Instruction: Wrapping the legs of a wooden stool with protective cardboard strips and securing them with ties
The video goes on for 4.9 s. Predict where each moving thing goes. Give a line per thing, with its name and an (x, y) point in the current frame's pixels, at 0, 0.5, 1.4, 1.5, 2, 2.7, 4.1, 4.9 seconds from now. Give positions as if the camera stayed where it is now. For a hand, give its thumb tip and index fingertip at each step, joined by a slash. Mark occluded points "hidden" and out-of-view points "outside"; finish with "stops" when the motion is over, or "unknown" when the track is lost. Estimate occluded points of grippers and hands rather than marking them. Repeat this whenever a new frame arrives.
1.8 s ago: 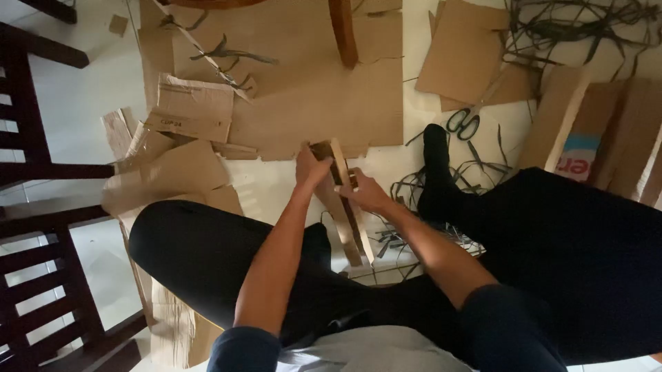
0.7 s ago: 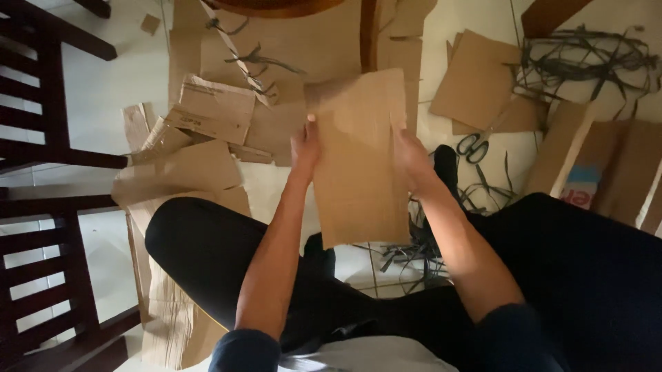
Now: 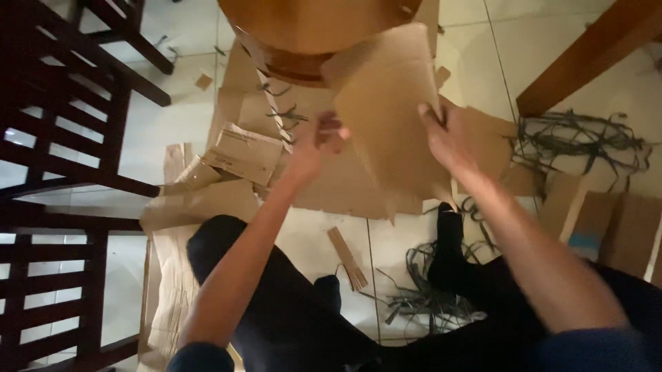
brown cardboard sheet: (391, 119) (364, 119) (373, 176) (375, 172) (383, 129) (380, 130) (385, 135) (374, 154)
round wooden stool: (316, 26) (316, 26) (316, 26) (316, 26) (316, 26) (316, 26) (322, 7) (339, 4)
left hand: (347, 129)/(333, 113) (320, 135)/(324, 119) (385, 150)/(388, 137) (389, 119)/(391, 124) (377, 132)/(361, 117) (361, 121)/(349, 115) (385, 103)/(388, 107) (385, 141)/(381, 128)
right hand: (416, 110)/(419, 132) (400, 166)/(420, 156) (404, 161)/(396, 139) (409, 152)/(403, 139) (406, 114)/(415, 108) (395, 105)/(399, 83) outside outside

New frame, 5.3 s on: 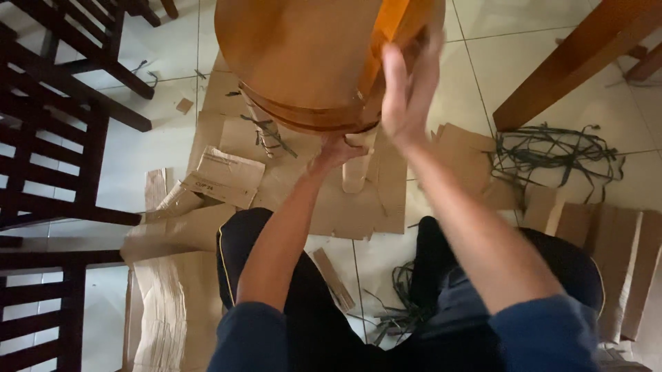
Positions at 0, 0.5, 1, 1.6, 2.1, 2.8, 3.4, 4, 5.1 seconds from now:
brown cardboard sheet: (356, 165) (359, 155) (357, 155) (366, 158) (366, 156) (364, 165) (373, 162) (369, 158) (368, 167)
round wooden stool: (321, 52) (326, 65) stops
left hand: (368, 150)/(355, 123) (383, 147)/(360, 129) (372, 145)/(354, 134) (380, 156)/(354, 147) (373, 154)/(337, 138) (375, 161)/(351, 151) (377, 161)/(354, 142) (372, 160)/(352, 142) (372, 179)/(357, 161)
right hand: (389, 53)/(414, 9) (345, 180)/(367, 162) (346, 172)/(365, 158) (379, 154)/(370, 153) (385, 171)/(379, 162) (362, 180)/(363, 169) (358, 179)/(360, 165) (362, 176)/(362, 164) (357, 191)/(361, 176)

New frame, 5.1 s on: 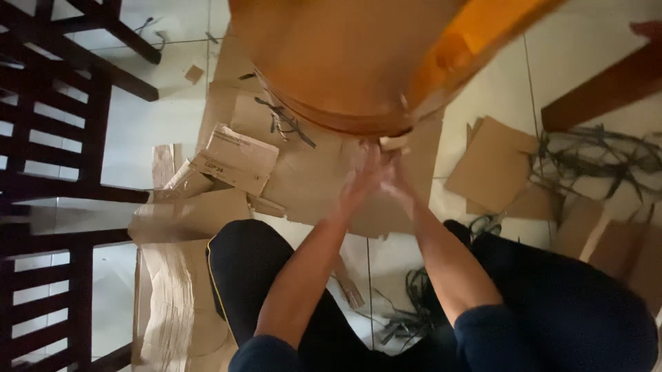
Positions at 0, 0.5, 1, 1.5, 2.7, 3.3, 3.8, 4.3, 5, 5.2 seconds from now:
brown cardboard sheet: (393, 147) (408, 169) (416, 182) (418, 183) (401, 162) (391, 142) (393, 150) (404, 159) (408, 177) (413, 175)
dark plastic tie strip: hidden hidden hidden (423, 265) (435, 145) (410, 121) (410, 123) (392, 123) (393, 133) (393, 134)
left hand: (398, 161)/(382, 139) (391, 138)/(379, 125) (392, 134)/(377, 122) (392, 132)/(380, 119) (381, 134)/(377, 121) (391, 132)/(376, 123) (372, 130)/(371, 126) (364, 121)/(368, 121) (377, 140)/(376, 141) (377, 147)/(375, 146)
right hand: (378, 172)/(384, 155) (403, 238)/(405, 238) (415, 254)/(416, 255) (422, 257)/(430, 263) (435, 129)/(434, 131) (401, 127)/(395, 116) (386, 132)/(390, 104) (373, 130)/(383, 105) (405, 136)/(404, 130) (403, 137)/(401, 140)

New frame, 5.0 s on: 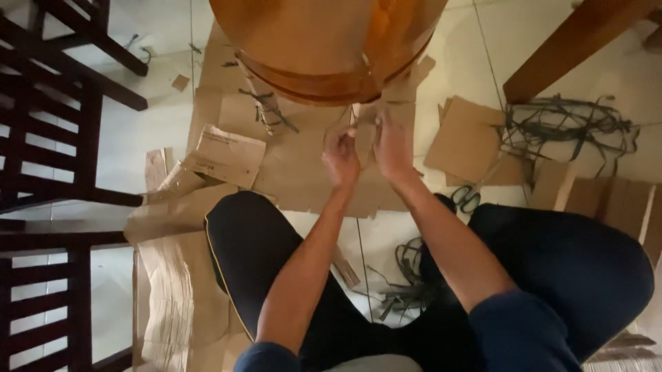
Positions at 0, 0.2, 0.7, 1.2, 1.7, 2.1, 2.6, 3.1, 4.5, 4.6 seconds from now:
dark plastic tie strip: (366, 121) (367, 122) (359, 137) (372, 143) (360, 134) (354, 143) (358, 131) stops
left hand: (352, 129)/(352, 130) (353, 135)/(352, 135) (357, 137)/(359, 136) (369, 151)/(371, 151) (362, 155)/(363, 155) (366, 150)/(366, 150) (351, 135)/(360, 125) (354, 144)/(354, 141) (356, 134)/(360, 139) (350, 135)/(352, 140)
right hand: (378, 123)/(377, 117) (377, 124)/(375, 127) (368, 141)/(363, 120) (384, 139)/(377, 130) (370, 133)/(361, 127) (360, 139)/(349, 129) (363, 135)/(356, 134) (366, 132)/(365, 133) (371, 131)/(369, 136) (377, 130)/(372, 139)

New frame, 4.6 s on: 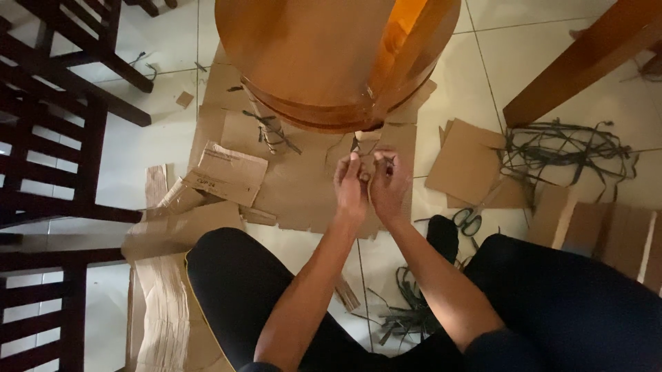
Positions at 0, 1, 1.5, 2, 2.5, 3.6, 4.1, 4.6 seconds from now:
dark plastic tie strip: (367, 154) (366, 149) (360, 145) (360, 155) (369, 149) (375, 141) (367, 142) (373, 139)
left hand: (355, 154)/(356, 160) (340, 157)/(347, 156) (358, 151)/(355, 152) (358, 153)/(360, 157) (366, 145)/(365, 149) (371, 149)/(371, 151) (362, 146)/(363, 151) (366, 152)/(366, 149)
right hand: (381, 152)/(375, 160) (388, 127)/(387, 130) (388, 136)/(390, 122) (375, 139)/(376, 137) (380, 151)/(375, 160) (378, 143)/(380, 142) (374, 148)/(371, 139) (373, 146)/(373, 145)

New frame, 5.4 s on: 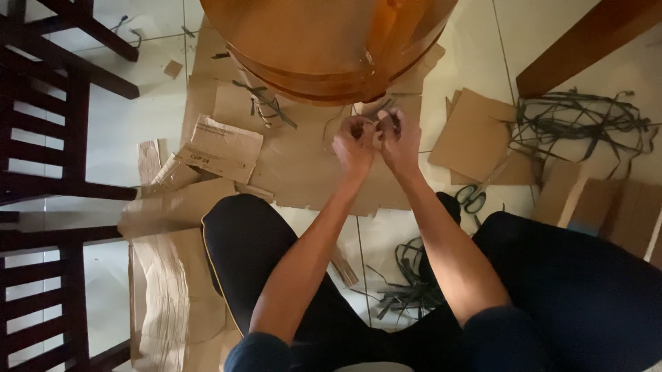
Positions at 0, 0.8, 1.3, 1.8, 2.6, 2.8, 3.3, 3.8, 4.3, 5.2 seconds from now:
dark plastic tie strip: hidden hidden hidden hidden (361, 188) (355, 179) (372, 171) (388, 162) (403, 193) (394, 235)
left hand: (370, 124)/(368, 124) (343, 144)/(339, 143) (358, 193)/(354, 190) (364, 197)/(361, 193) (367, 159)/(369, 161) (357, 148)/(362, 155) (370, 165)/(370, 173) (369, 175)/(368, 176) (358, 185)/(356, 184) (354, 192)/(351, 190)
right hand: (386, 110)/(382, 120) (410, 169)/(408, 176) (400, 206)/(400, 217) (393, 251)/(399, 253) (357, 223)/(360, 232) (366, 229)/(368, 232) (388, 165)/(382, 170) (394, 153)/(383, 153) (409, 177)/(407, 177) (364, 271)/(376, 264)

